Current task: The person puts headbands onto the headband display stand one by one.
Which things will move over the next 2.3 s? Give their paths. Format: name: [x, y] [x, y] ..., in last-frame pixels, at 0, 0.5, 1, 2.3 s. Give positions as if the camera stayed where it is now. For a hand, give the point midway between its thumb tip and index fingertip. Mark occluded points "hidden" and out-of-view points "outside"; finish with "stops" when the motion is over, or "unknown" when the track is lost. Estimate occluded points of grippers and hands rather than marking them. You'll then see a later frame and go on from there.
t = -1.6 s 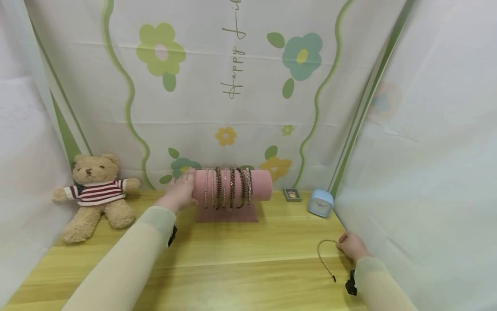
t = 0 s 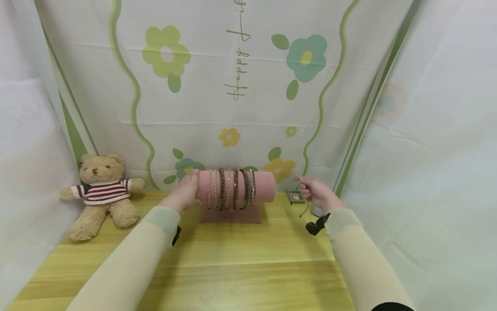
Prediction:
thin beaded headband with black tips: [299, 194] [282, 182] [273, 181] [260, 184]
right hand: [298, 178] [283, 166] [274, 165] [258, 178]

